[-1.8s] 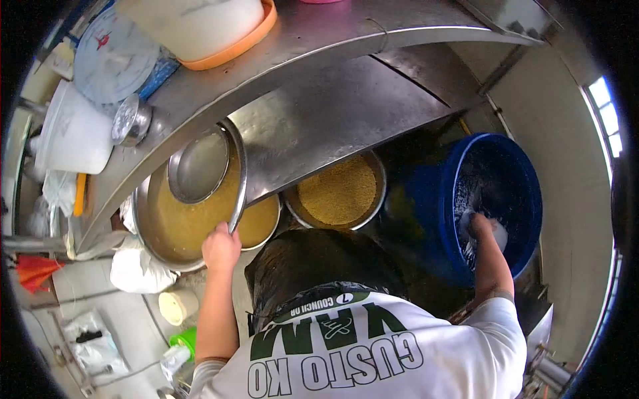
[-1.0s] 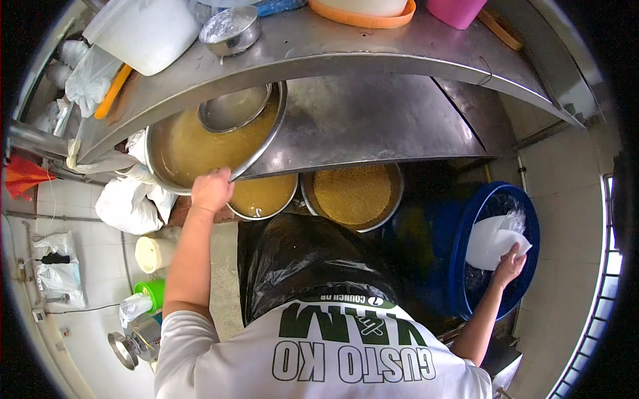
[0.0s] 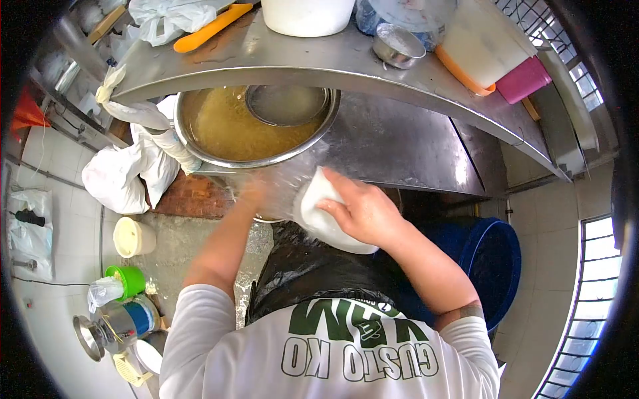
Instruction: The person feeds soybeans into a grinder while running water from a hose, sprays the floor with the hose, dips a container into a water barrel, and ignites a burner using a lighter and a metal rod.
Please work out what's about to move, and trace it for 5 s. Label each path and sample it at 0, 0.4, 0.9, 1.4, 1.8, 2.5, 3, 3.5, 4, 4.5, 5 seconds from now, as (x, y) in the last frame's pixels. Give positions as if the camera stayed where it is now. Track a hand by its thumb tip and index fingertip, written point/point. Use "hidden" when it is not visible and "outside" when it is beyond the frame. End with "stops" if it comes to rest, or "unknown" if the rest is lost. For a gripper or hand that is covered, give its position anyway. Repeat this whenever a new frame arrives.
white plastic jug scoop: (332, 214) (303, 221) (433, 208) (501, 275) (480, 278) (480, 278) (480, 278) hidden hidden hidden hidden
left hand: (282, 190)/(281, 178) (226, 217)/(219, 214) (277, 218)/(271, 220) (315, 219)/(309, 216) (367, 215)/(364, 208) (358, 307)/(364, 301) outside outside outside/(260, 398) outside outside
right hand: (324, 209)/(331, 174) (315, 232)/(318, 180) (446, 168)/(454, 164) (524, 252)/(530, 248) (458, 286)/(458, 283) (246, 352)/(238, 349) (180, 356)/(179, 349) (173, 392)/(173, 388) (152, 371)/(152, 368) outside outside

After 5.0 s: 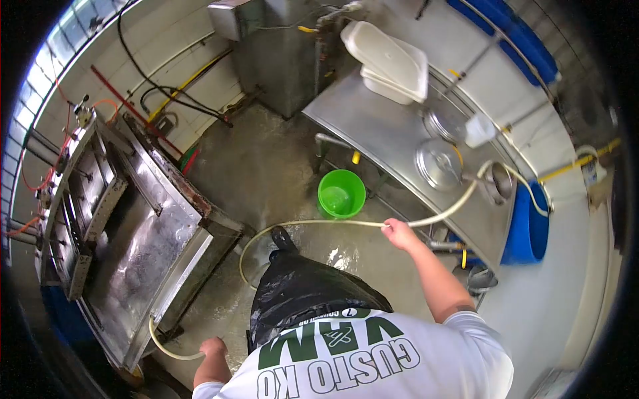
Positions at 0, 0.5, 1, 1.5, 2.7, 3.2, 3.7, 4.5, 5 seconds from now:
cream water hose: (384, 225) (464, 192) hidden hidden hidden (67, 168) (67, 168) hidden hidden
long metal gas torch rod: hidden hidden outside outside (144, 18) outside outside (155, 52) (158, 67)
blue utility lighter: outside outside outside outside outside (165, 53) (164, 53) (186, 9) outside
left hand: (221, 346)/(216, 343) (205, 248)/(207, 255) (179, 133)/(176, 139) (139, 60)/(135, 61) (147, 51)/(150, 55) (158, 63)/(157, 69) (158, 65)/(158, 72) (162, 117)/(161, 129) (166, 121)/(166, 134)
right hand: (382, 230)/(385, 225) (299, 151)/(302, 152) (181, 45)/(182, 45) outside outside (162, 60)/(165, 63) (161, 59)/(165, 62) (186, 14)/(189, 11) outside

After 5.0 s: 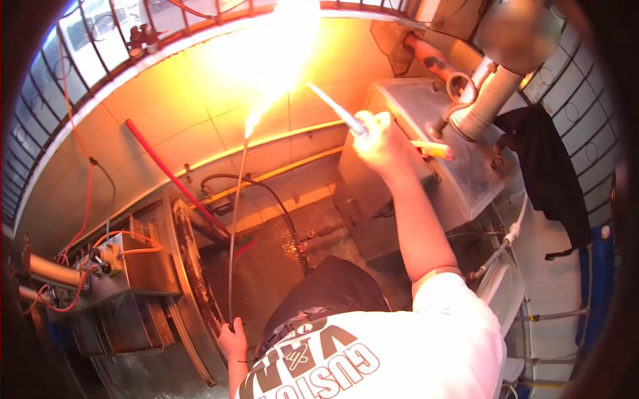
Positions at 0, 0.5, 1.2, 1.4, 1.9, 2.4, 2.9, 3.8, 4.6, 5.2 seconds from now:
long metal gas torch rod: (235, 219) (249, 236) (272, 233) (270, 247) (272, 260) (287, 263) (303, 235) (309, 236) (276, 279) (284, 18)
blue utility lighter: (351, 122) (415, 133) (424, 140) stops
left hand: (238, 319)/(235, 329) (245, 319)/(242, 320) (257, 306)/(254, 316) (258, 313)/(257, 323) (259, 310)/(257, 318) (263, 305)/(259, 311) (282, 257)/(280, 259) (295, 255)/(294, 257) (247, 315)/(243, 315) (230, 146)/(229, 153)
right hand: (363, 137)/(364, 117) (421, 132)/(426, 124) (264, 314)/(268, 313) (265, 320)/(268, 320) (298, 246)/(301, 236) (306, 226)/(309, 229) (314, 226)/(323, 221) (304, 242)/(304, 238) (256, 313)/(264, 316) (338, 258)/(342, 256)

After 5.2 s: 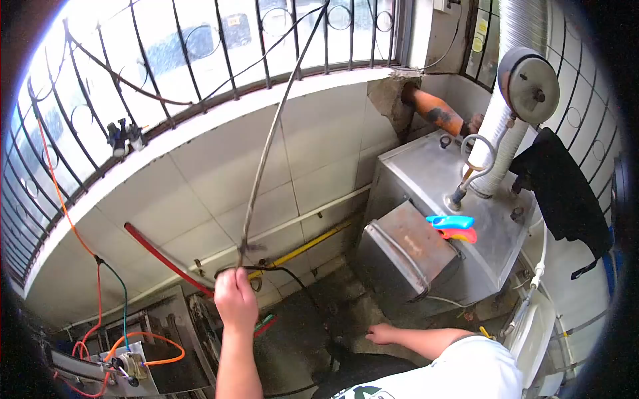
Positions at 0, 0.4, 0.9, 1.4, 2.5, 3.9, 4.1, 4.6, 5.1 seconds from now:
long metal gas torch rod: (272, 135) (253, 60) hidden hidden hidden hidden hidden hidden hidden
left hand: (240, 273)/(239, 277) (216, 119)/(208, 119) outside unknown
right hand: (364, 339)/(368, 334) (385, 332)/(388, 329) (333, 352)/(335, 346) outside unknown

